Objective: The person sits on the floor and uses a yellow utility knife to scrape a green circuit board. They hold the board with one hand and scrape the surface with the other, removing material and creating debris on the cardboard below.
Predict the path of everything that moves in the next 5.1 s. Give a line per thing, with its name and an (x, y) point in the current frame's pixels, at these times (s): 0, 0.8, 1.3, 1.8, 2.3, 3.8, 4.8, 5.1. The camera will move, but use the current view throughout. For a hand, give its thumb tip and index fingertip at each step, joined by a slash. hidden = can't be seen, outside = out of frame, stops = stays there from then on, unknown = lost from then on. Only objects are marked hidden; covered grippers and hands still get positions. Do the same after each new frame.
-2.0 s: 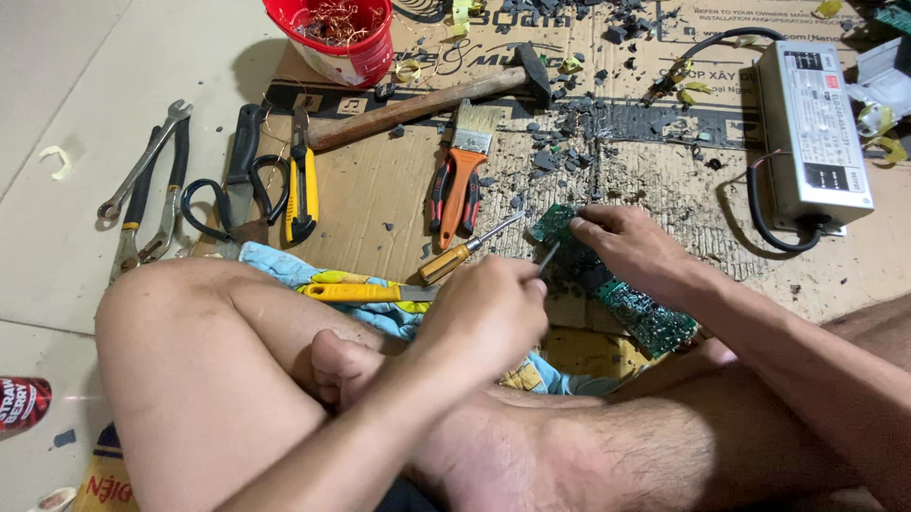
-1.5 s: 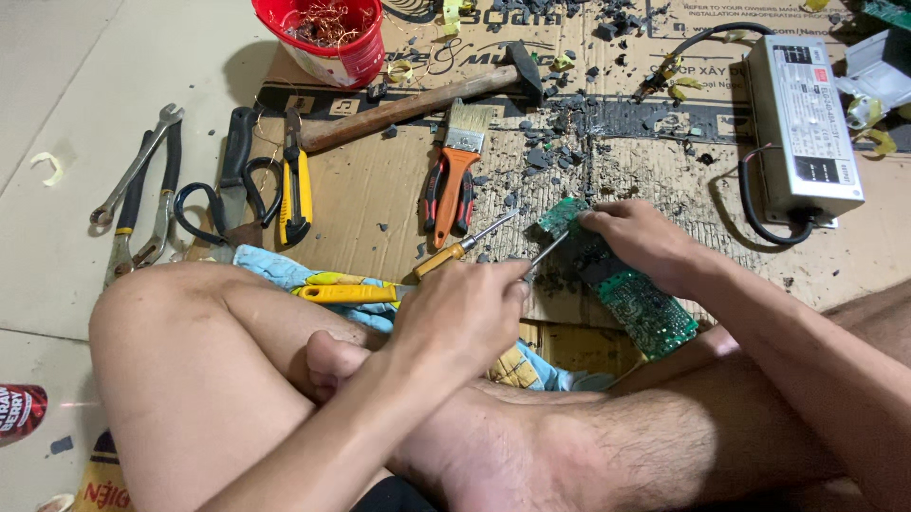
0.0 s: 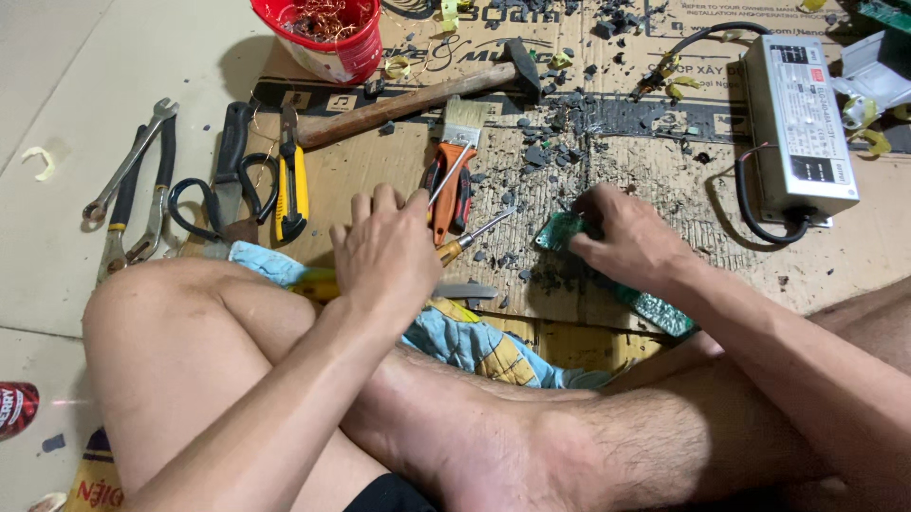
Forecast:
green circuit board: (612, 273) (614, 238) (613, 256) (611, 258) (602, 253) (606, 287) stops
yellow-handled utility knife: (391, 290) (409, 274) (453, 260) (462, 261) (455, 250) (454, 266) (457, 275) (444, 253)
left hand: (421, 238)/(424, 215) (464, 281)/(466, 276) (512, 253)/(510, 262) (508, 241)/(503, 257) (507, 203)/(490, 229) (519, 227)/(508, 257) (525, 247)/(501, 271) (515, 252)/(507, 257)
right hand: (572, 249)/(577, 218) (598, 278)/(604, 214) (606, 287)/(610, 233) (606, 281)/(618, 234) (598, 225)/(592, 247) (560, 245)/(567, 233) (548, 259)/(564, 250) (549, 260)/(563, 250)

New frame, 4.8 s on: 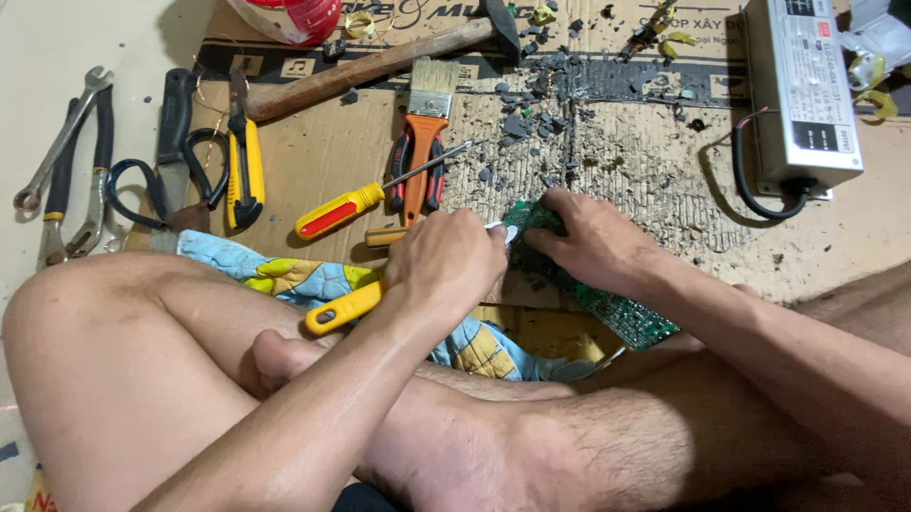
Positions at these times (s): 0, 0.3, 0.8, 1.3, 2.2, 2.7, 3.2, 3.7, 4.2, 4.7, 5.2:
green circuit board: (588, 277) (593, 277) (600, 274) (582, 256) (584, 232) stops
yellow-handled utility knife: (410, 279) (401, 250) (453, 253) (405, 259) (395, 207) (402, 223) (397, 224) (393, 224) (398, 210) (392, 207) (392, 218)
left hand: (500, 232)/(477, 257) (490, 236)/(484, 240) (515, 227)/(490, 244) (481, 235)/(487, 237) (475, 222)/(477, 222) (478, 229)/(484, 231) (472, 240)/(477, 233) (469, 221)/(475, 227) (472, 218)/(480, 222) (463, 219)/(470, 225) (470, 219)/(479, 224)
right hand: (529, 241)/(546, 230) (529, 242)/(544, 229) (536, 220)/(539, 222) (555, 274)/(568, 206) (541, 259)/(544, 212) (543, 254)/(547, 207) (545, 255)/(554, 206) (543, 254)/(549, 208) stops

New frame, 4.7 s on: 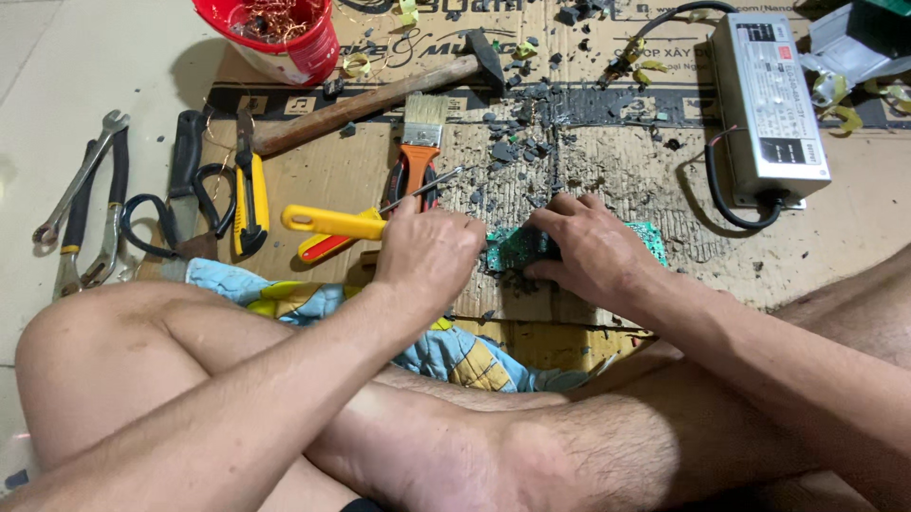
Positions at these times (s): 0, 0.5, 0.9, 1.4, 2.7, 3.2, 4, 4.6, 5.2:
green circuit board: (574, 247) (574, 248) (574, 247) (574, 246) (622, 249) (627, 264) stops
yellow-handled utility knife: (387, 230) (387, 241) (379, 246) (376, 248) (352, 298) stops
yellow and red screwdriver: (376, 215) (376, 215) (376, 215) (376, 215) (462, 252) (489, 285) (492, 287) stops
left hand: (455, 240)/(462, 246) (462, 240)/(471, 245) (444, 253)/(454, 262) (442, 253)/(451, 262) (471, 239)/(474, 268) (506, 293)/(511, 262) (494, 306)/(505, 301) (501, 311)/(517, 296) (498, 310)/(511, 274)
right hand: (534, 276)/(535, 228) (532, 277)/(533, 228) (534, 276)/(536, 228) (534, 274)/(536, 228) (566, 210)/(566, 187) (554, 229)/(565, 202) (556, 232)/(564, 246) (555, 239)/(555, 205) (559, 229)/(552, 208)

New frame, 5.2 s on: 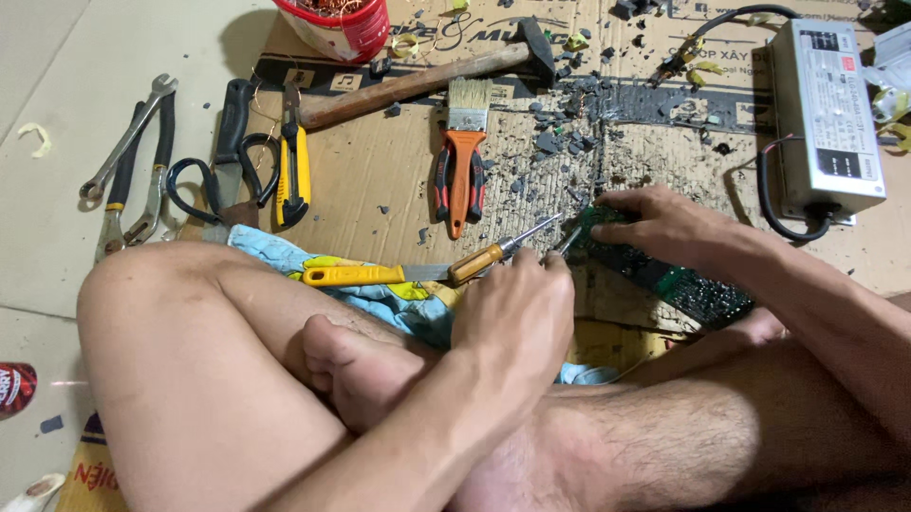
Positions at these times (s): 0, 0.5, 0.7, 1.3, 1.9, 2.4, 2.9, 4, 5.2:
green circuit board: (660, 269) (663, 270) (660, 271) (658, 271) (658, 270) (660, 270) (657, 271) (653, 268) (622, 258)
yellow and red screwdriver: (541, 277) (540, 293) (540, 290) (540, 287) (552, 289) (553, 295) (536, 287) (528, 284) (450, 233)
left hand: (539, 299)/(552, 265) (551, 290)/(565, 263) (553, 305)/(552, 263) (541, 309)/(558, 281) (564, 270)/(579, 279) (572, 278)/(567, 270) (542, 303)/(542, 290) (545, 296)/(559, 269) (479, 261)/(494, 240)
right hand: (600, 224)/(593, 203) (598, 224)/(605, 223) (597, 229)/(596, 226) (596, 234)/(600, 203) (600, 229)/(598, 215) (590, 225)/(602, 201) (594, 228)/(606, 222) (598, 240)/(595, 224) (599, 271)/(606, 204)

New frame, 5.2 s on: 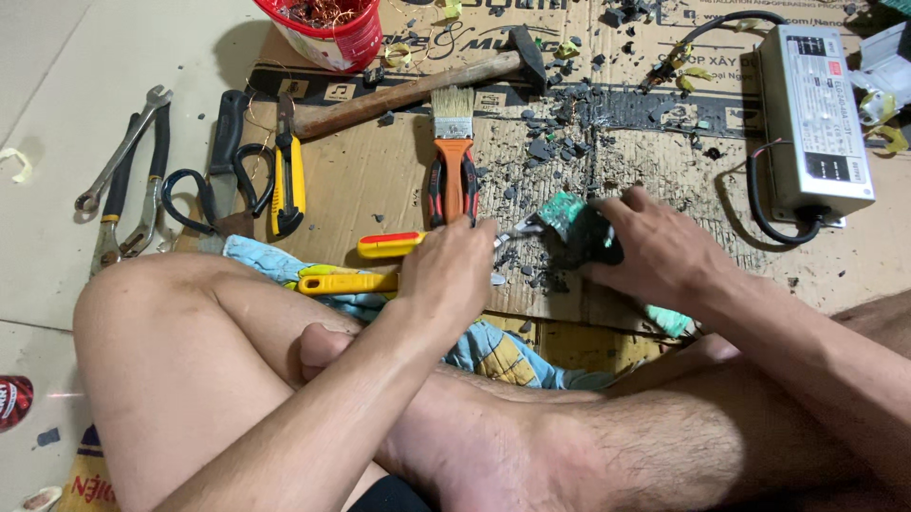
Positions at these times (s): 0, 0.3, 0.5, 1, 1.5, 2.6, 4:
green circuit board: (615, 263) (598, 241) (596, 235) (589, 248) (579, 245) (581, 248) (585, 251)
yellow-handled utility knife: (390, 282) (390, 282) (390, 282) (409, 271) (410, 256) (421, 232) (432, 204)
yellow and red screwdriver: (444, 240) (394, 220) (386, 220) stops
left hand: (473, 268)/(488, 247) (426, 241)/(422, 211) (421, 238)/(407, 209) (455, 266)/(460, 268) (491, 245)/(476, 247) (482, 248)/(480, 265) (488, 226)/(479, 233)
right hand: (592, 276)/(598, 210) (583, 266)/(584, 201) (588, 269)/(595, 211) (580, 276)/(579, 226) (563, 268)/(574, 231) (568, 272)/(572, 234) (571, 272)/(575, 238)

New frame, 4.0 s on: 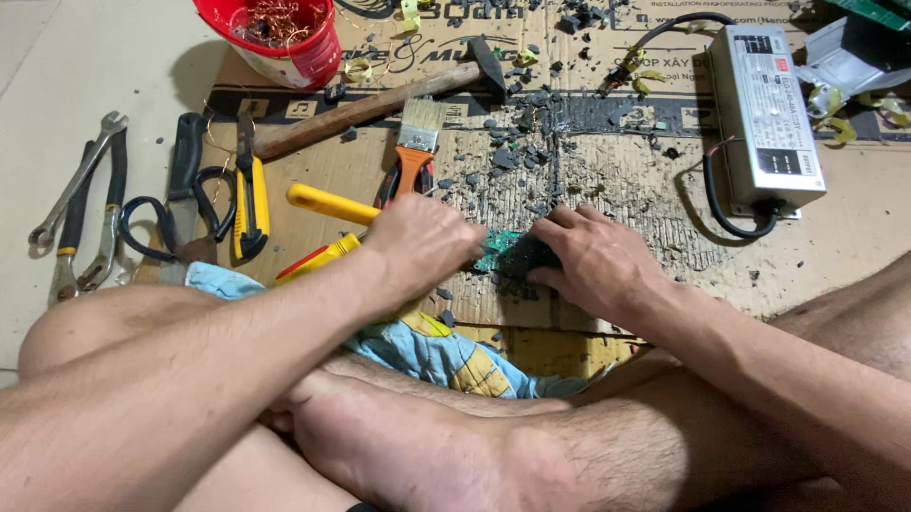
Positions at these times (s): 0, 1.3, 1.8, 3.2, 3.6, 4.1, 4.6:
green circuit board: (551, 256) (551, 256) (570, 281) (571, 277) (571, 277) (573, 280) (578, 280)
yellow-handled utility knife: (390, 220) (384, 232) (438, 309) (474, 293) (471, 295) (481, 289) (470, 311)
left hand: (453, 237)/(446, 244) (461, 234)/(454, 244) (486, 260)/(486, 277) (508, 248)/(512, 274) (508, 245)/(511, 276) (518, 246)/(515, 276) (528, 241)/(526, 285)
right hand: (538, 278)/(541, 243) (535, 281)/(543, 241) (535, 236)/(553, 252) (537, 233)/(549, 243) (536, 234)/(547, 242) (537, 235)/(548, 244) (536, 221)/(547, 207)

